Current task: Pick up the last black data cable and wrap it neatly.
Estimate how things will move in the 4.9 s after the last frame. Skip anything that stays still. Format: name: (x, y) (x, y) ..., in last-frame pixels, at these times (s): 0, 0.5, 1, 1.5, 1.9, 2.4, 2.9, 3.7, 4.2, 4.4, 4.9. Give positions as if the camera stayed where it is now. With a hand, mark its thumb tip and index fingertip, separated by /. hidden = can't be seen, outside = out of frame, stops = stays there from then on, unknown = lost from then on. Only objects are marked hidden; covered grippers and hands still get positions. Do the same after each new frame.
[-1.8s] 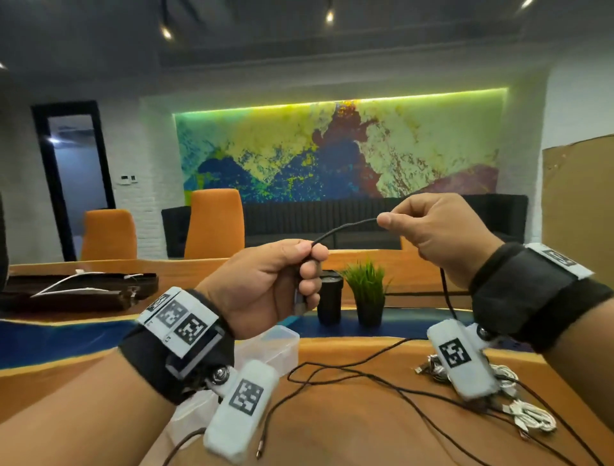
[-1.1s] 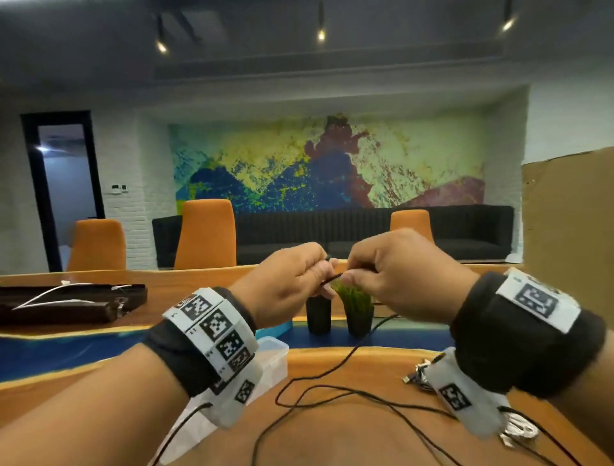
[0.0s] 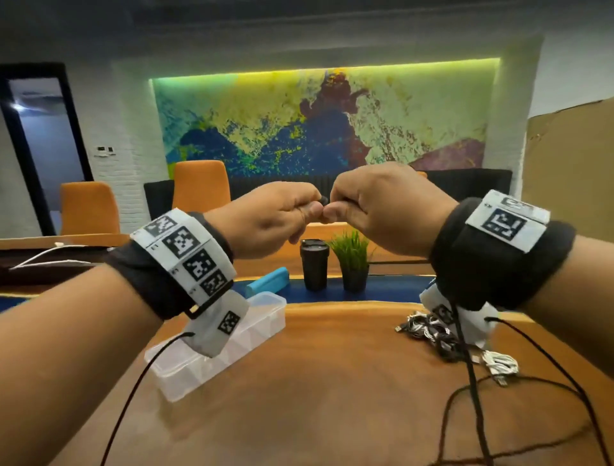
black braided data cable: (324, 202) (303, 220) (313, 227) (288, 202) (324, 220) (307, 224) (341, 203) (319, 184) (334, 225) (323, 232) (337, 184)
left hand: (319, 204)/(317, 227) (302, 176)/(317, 191) (310, 227)/(303, 247) (276, 173)/(279, 182) (326, 226)/(317, 236) (307, 196)/(306, 210) (345, 210)/(335, 214) (320, 150)/(330, 164) (342, 231)/(317, 234) (329, 239)/(307, 249) (343, 191)/(330, 202)
right hand: (324, 204)/(334, 206) (310, 276)/(301, 282) (313, 234)/(307, 242) (334, 234)/(334, 243) (309, 256)/(309, 264) (331, 237)/(327, 249) (327, 244)/(314, 251) (330, 236)/(319, 251) (333, 235)/(334, 251) (330, 233)/(335, 242) (317, 251)/(317, 260)

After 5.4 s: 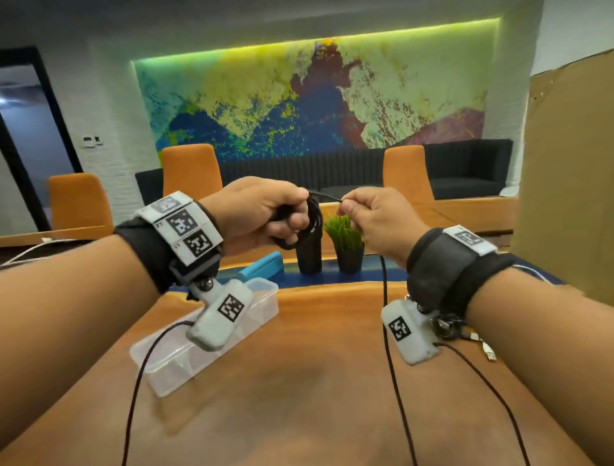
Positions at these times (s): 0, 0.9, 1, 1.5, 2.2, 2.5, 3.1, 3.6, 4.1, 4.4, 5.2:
black braided data cable: (301, 219) (305, 211) (308, 192) (319, 216) (331, 224) (330, 242) (327, 242) (331, 241) (298, 224) (306, 222) (322, 234)
left hand: (307, 194)/(305, 208) (312, 179)/(308, 196) (302, 157)/(301, 173) (320, 197)/(312, 219) (321, 188)/(320, 198) (327, 232)/(321, 228) (313, 225)/(320, 227) (324, 235)/(333, 235) (285, 220)/(295, 222) (288, 216)/(299, 216) (305, 222)/(320, 217)
right hand: (343, 203)/(337, 217) (340, 184)/(334, 197) (338, 194)/(332, 207) (321, 208)/(319, 221) (330, 195)/(318, 196) (323, 221)/(316, 224) (330, 225)/(320, 214) (338, 224)/(327, 217) (337, 233)/(328, 226) (356, 244)/(357, 253) (335, 224)/(319, 226)

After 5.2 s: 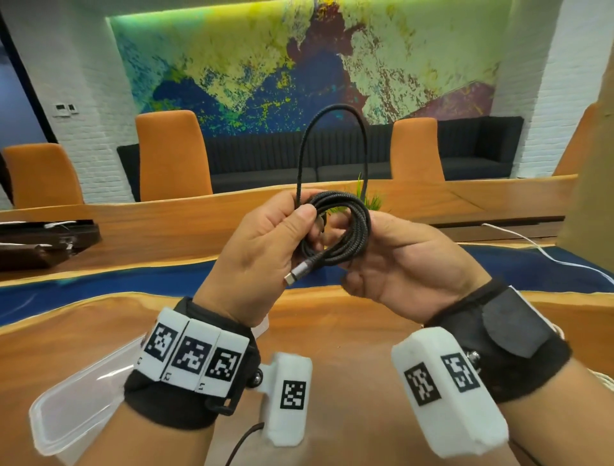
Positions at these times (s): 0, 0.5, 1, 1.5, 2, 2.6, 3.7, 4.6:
black braided data cable: (336, 227) (318, 229) (299, 251) (316, 211) (335, 217) (217, 183) (319, 232) (337, 261)
left hand: (309, 208)/(333, 199) (302, 210)/(321, 205) (286, 243)/(289, 249) (289, 202)/(318, 211) (309, 206)/(332, 214) (204, 184)/(226, 188) (312, 216)/(315, 194) (318, 227)/(337, 226)
right hand: (358, 211)/(331, 214) (348, 255)/(335, 239) (470, 151)/(445, 148) (369, 224)/(359, 231) (349, 221)/(333, 218) (336, 250)/(316, 251) (354, 215)/(346, 209) (359, 249)/(347, 229)

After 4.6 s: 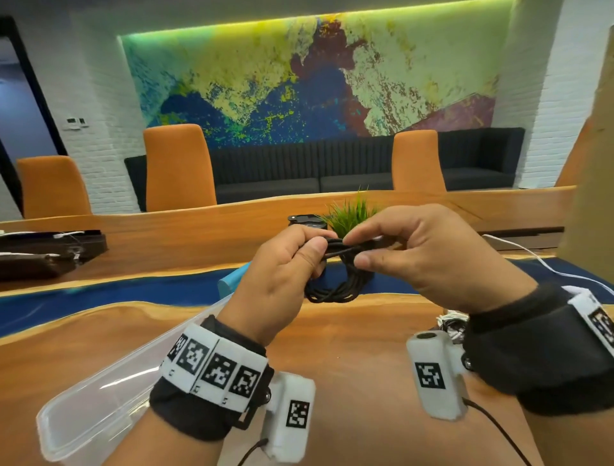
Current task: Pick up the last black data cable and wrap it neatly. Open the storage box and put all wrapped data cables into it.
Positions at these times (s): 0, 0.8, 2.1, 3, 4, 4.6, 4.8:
black braided data cable: (336, 272) (370, 269) (363, 250) (410, 267) (421, 308) (462, 373) (465, 406)
clear plastic storage box: (134, 389) (134, 389) (134, 389) (134, 389) (134, 389) (134, 389) (170, 385)
left hand: (317, 239)/(336, 238) (350, 248)/(359, 242) (330, 231)/(354, 242) (366, 248)/(372, 271) (376, 263)/(369, 269) (327, 330)/(314, 319) (221, 336)/(189, 336)
right hand: (357, 260)/(344, 241) (357, 267)/(346, 268) (369, 222)/(344, 219) (366, 233)/(354, 236) (368, 251)/(365, 254) (437, 334)/(436, 328) (421, 292)/(422, 287)

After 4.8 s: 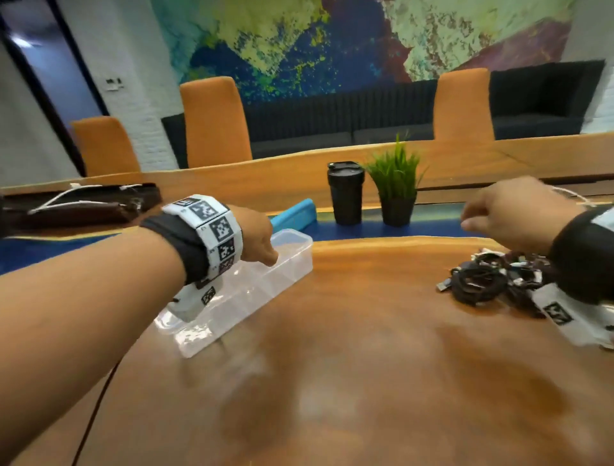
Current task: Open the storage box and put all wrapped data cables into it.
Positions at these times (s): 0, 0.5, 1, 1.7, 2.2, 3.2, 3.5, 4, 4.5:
black braided data cable: (477, 283) (477, 283) (477, 283) (477, 283) (477, 283) (477, 283) (477, 283) (464, 268) (403, 229)
clear plastic storage box: (245, 288) (350, 283) (374, 290) (380, 311) (361, 314) (354, 290) (356, 288) (351, 288) (345, 287)
left hand: (279, 257)/(254, 256) (312, 283)/(337, 259) (312, 293)/(318, 274) (311, 311)/(321, 306) (311, 249)/(301, 255) (278, 266)/(289, 265) (279, 271)/(290, 269) (282, 274)/(290, 270) (272, 273)/(286, 270)
right hand: (460, 224)/(462, 222) (394, 285)/(380, 259) (437, 289)/(428, 275) (460, 316)/(449, 316) (413, 305)/(412, 298) (425, 249)/(406, 238) (511, 239)/(502, 239) (481, 266)/(486, 260) (418, 219)/(417, 223)

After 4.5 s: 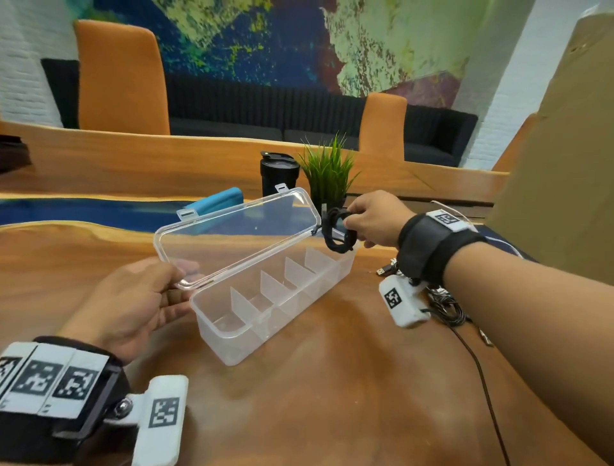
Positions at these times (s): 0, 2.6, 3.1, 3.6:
black braided data cable: (338, 230) hidden (325, 246) (325, 246)
dark coiled USB cable: (391, 267) (314, 261) stops
small black coiled cable: (445, 267) (445, 267) (437, 265) (432, 239)
right hand: (347, 221)/(345, 226) (319, 238)/(323, 239) (428, 265)/(442, 262) (432, 232)/(438, 235)

